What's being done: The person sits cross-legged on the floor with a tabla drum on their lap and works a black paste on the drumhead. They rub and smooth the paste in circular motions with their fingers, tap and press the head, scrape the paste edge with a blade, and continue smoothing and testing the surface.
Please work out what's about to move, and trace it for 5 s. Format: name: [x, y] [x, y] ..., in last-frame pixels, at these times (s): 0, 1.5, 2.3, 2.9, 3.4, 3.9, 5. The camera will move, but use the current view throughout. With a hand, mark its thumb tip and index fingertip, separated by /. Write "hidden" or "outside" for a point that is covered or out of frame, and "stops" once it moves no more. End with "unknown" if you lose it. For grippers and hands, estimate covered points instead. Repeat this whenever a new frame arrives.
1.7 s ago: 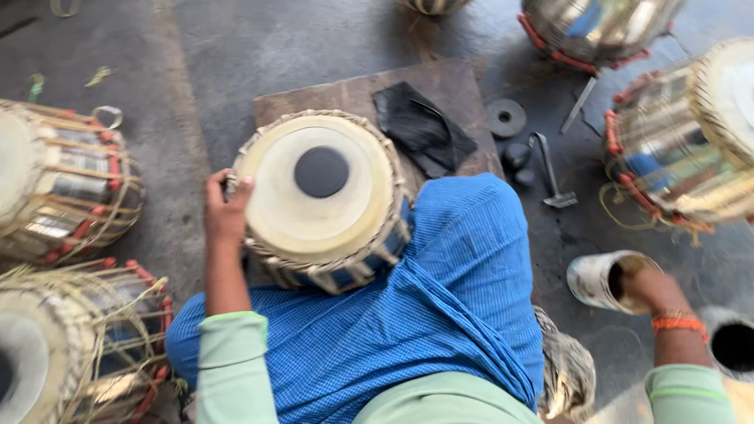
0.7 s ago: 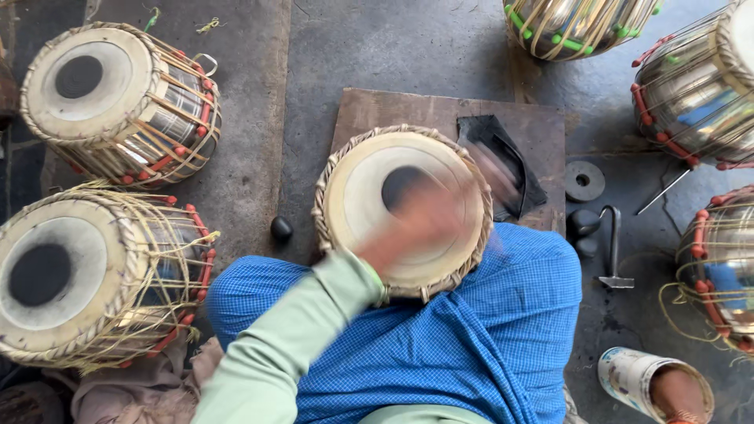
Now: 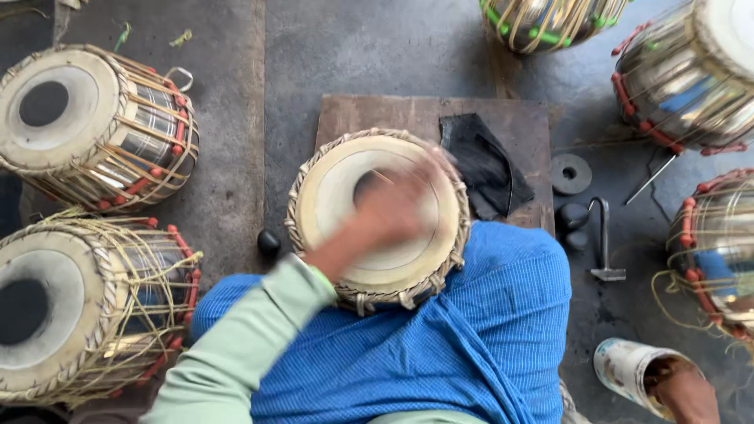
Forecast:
left hand: [441, 223]/[443, 157] [426, 303]/[462, 289] [467, 351]/[464, 339] [442, 302]/[469, 298] [466, 330]/[479, 329] [477, 326]/[488, 326] [466, 352]/[463, 349]
right hand: [640, 366]/[648, 346] [635, 350]/[652, 352] [622, 356]/[635, 342] [638, 353]/[646, 341] [624, 362]/[628, 346] [661, 363]/[665, 366] [665, 352]/[683, 370]

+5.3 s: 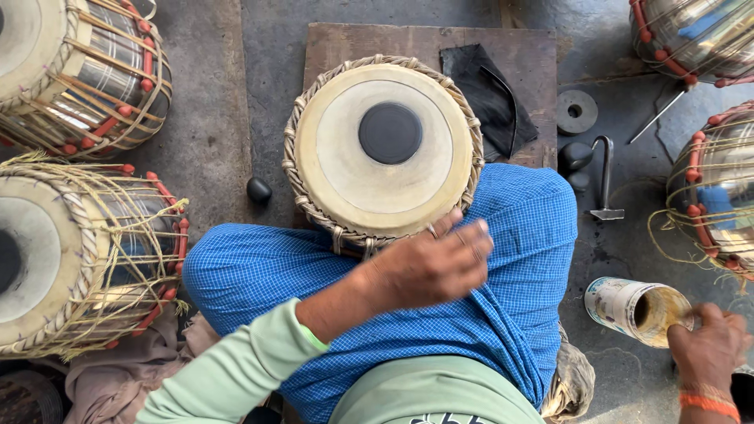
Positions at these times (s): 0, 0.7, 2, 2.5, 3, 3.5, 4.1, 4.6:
stained beige rag: [570, 379] [581, 359] [588, 354] [580, 340] stops
left hand: [451, 267]/[451, 258] [435, 142]/[418, 75] [417, 164]/[409, 110] [420, 182]/[416, 147] [430, 183]/[417, 115] [434, 190]/[427, 117] [446, 201]/[442, 127] [572, 371]/[631, 309]
right hand: [680, 315]/[686, 310] [580, 344]/[593, 325] [548, 344]/[551, 321] [546, 324]/[546, 313] [548, 312]/[549, 301] [544, 300]/[545, 287] [546, 298]/[545, 284] [533, 261]/[517, 244]

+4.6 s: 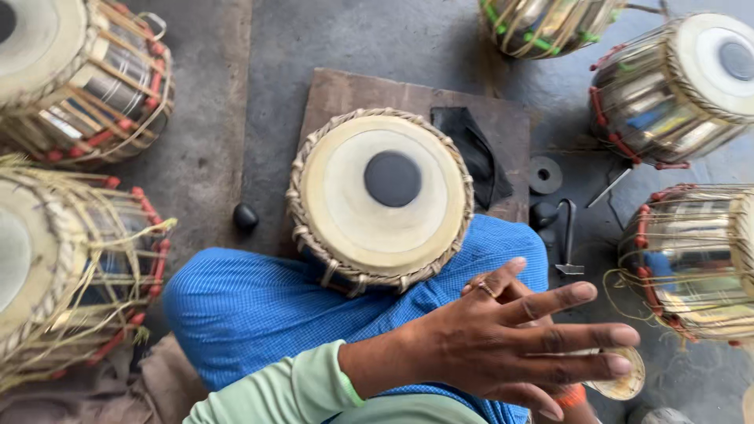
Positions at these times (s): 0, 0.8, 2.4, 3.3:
left hand: [549, 419]/[602, 361] [265, 219]/[255, 191] [421, 241]/[411, 171] [428, 219]/[407, 155]
right hand: [510, 310]/[496, 293] [563, 286]/[555, 279] [500, 249]/[512, 254] unknown

